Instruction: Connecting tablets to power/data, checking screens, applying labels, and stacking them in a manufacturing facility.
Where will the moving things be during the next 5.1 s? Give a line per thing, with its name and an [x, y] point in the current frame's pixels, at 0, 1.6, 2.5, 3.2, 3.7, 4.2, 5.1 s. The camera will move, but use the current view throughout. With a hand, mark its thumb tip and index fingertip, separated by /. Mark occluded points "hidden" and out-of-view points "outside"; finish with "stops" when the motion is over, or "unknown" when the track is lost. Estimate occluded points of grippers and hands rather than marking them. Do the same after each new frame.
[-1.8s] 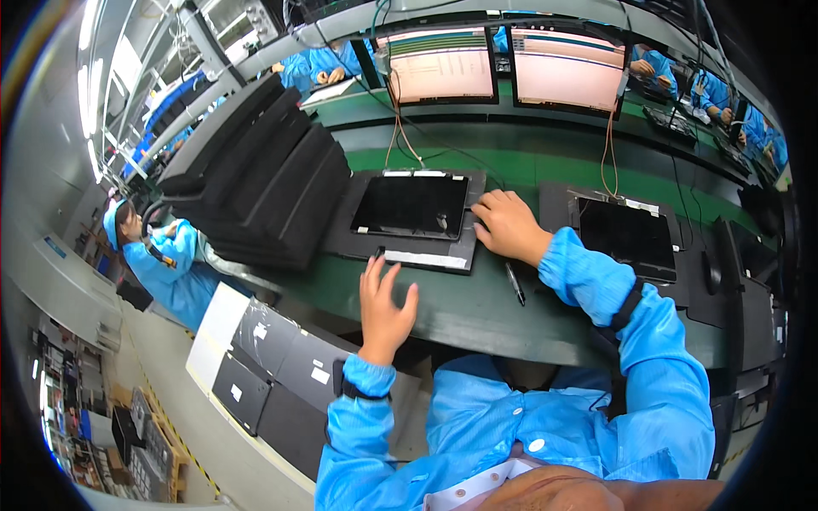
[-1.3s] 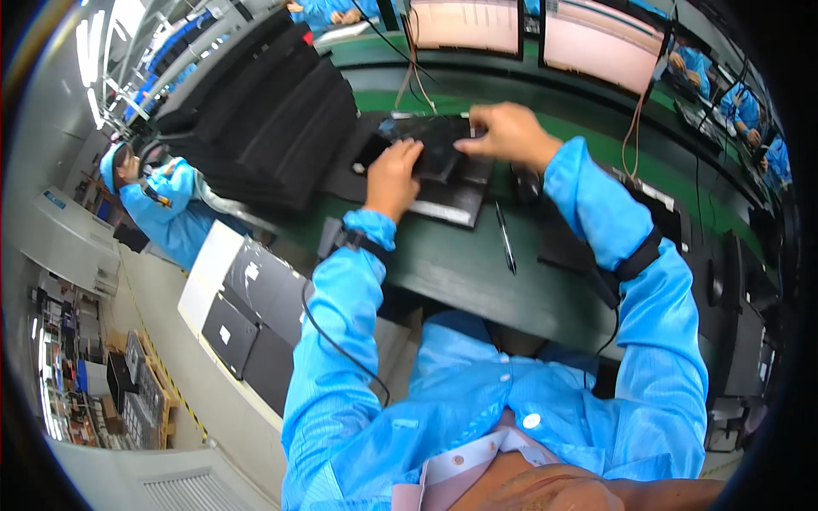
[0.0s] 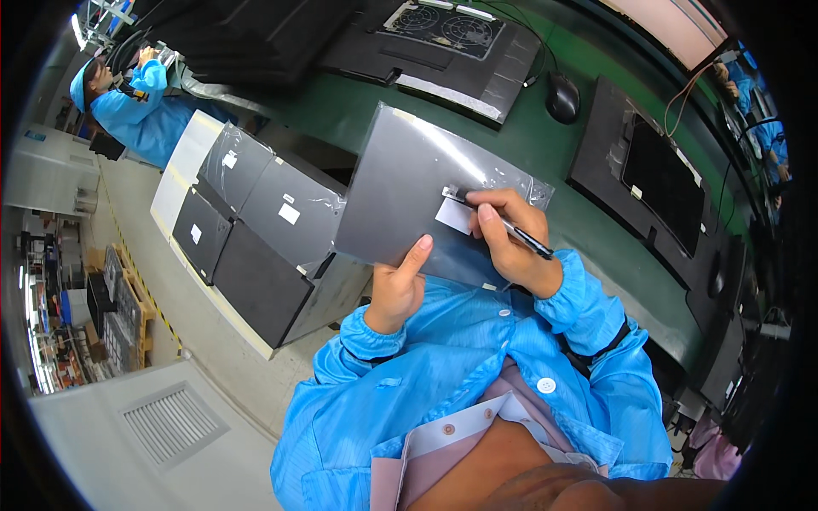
black pen: [511, 229] [547, 161] stops
tablet with grey back: [432, 198] [246, 284] [245, 279] stops
black tablet: hidden hidden [749, 301] hidden [342, 166] [409, 192] [426, 205]
thin black cable: [529, 80] [529, 80] [529, 80] [529, 80] [530, 82] [480, 150] [541, 89]
left hand: [423, 241]/[420, 217] [223, 275]/[220, 287] [425, 199]/[425, 186] [627, 293]/[657, 202] [324, 214]/[323, 199] [365, 239]/[355, 225] [390, 237]/[379, 228]
right hand: [482, 212]/[472, 198] [528, 90]/[539, 74] [726, 279]/[734, 293] [746, 260]/[765, 268] [529, 88]/[534, 83] [498, 156]/[482, 141] [482, 180]/[500, 175]

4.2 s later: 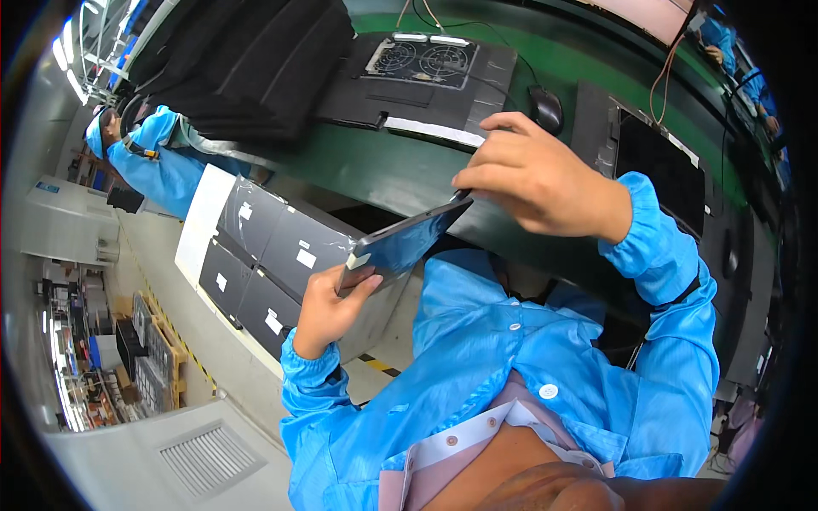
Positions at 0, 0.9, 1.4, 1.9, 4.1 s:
black tablet: [406, 240] [420, 252] [420, 109] [432, 77] [425, 123]
thin black cable: [465, 193] [512, 125] [511, 94] [511, 94] hidden
left hand: [378, 281]/[368, 269] [399, 278]/[390, 270] [345, 66]/[311, 44] [406, 112]/[372, 79] [425, 260]/[409, 235]
right hand: [484, 195]/[466, 185] [470, 220]/[485, 215] [482, 116]/[468, 111] [464, 99]/[477, 105] unknown

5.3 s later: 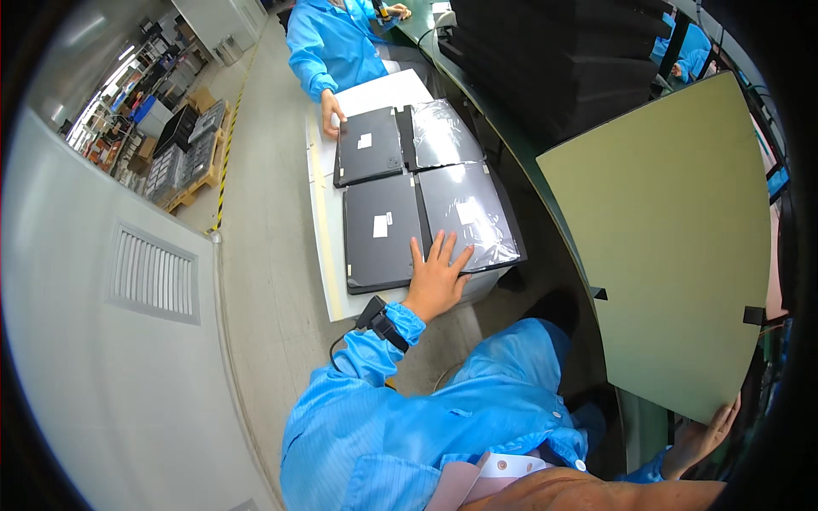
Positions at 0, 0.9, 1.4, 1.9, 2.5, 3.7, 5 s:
tablet with grey back: [381, 233] [381, 233] [371, 211] [362, 194] [378, 180] stops
film-covered tablet with grey back: [467, 215] [467, 215] [440, 186] [417, 163] [437, 150] stops
black tablet: [693, 385] [693, 385] [693, 385] [693, 385] [693, 385] [690, 392] [424, 202]
black foam tray with green underside: [665, 243] [658, 257] [647, 252] [556, 290] [449, 260] stops
right hand: [728, 409]/[733, 386] [712, 413]/[720, 389] [711, 410]/[718, 386] [633, 382]/[644, 362] [508, 316]/[502, 301] [687, 439]/[692, 431] [700, 448]/[710, 449]

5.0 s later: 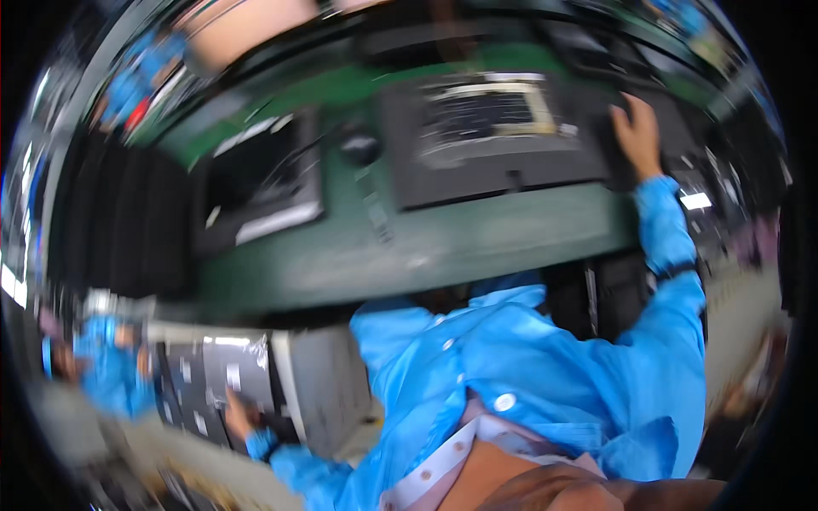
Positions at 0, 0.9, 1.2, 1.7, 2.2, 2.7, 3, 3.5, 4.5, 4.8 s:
black tablet: [591, 36] [591, 36] [591, 36] [591, 36] [597, 11] [696, 91] [698, 148] [698, 135] [740, 96] [534, 184]
black foam tray with two compartments: [611, 51] [611, 51] [611, 51] [590, 50] [617, 30] [718, 133] [710, 184] stops
left hand: [228, 387]/[246, 399] [479, 259]/[479, 255] [475, 259]/[475, 255] [471, 256]/[470, 255] [468, 255]/[467, 253] [482, 259]/[480, 256] [482, 263]/[480, 260] [472, 257]/[471, 258] [487, 239]/[476, 197] [511, 212]/[521, 190]
right hand: [618, 109]/[625, 93] [623, 136]/[629, 123] [635, 90]/[637, 85] [596, 66]/[608, 71] [620, 42]/[630, 51] [716, 138]/[721, 151] [699, 182]/[704, 190] [707, 158]/[707, 173] [733, 109]/[722, 113] [586, 134]/[565, 133]

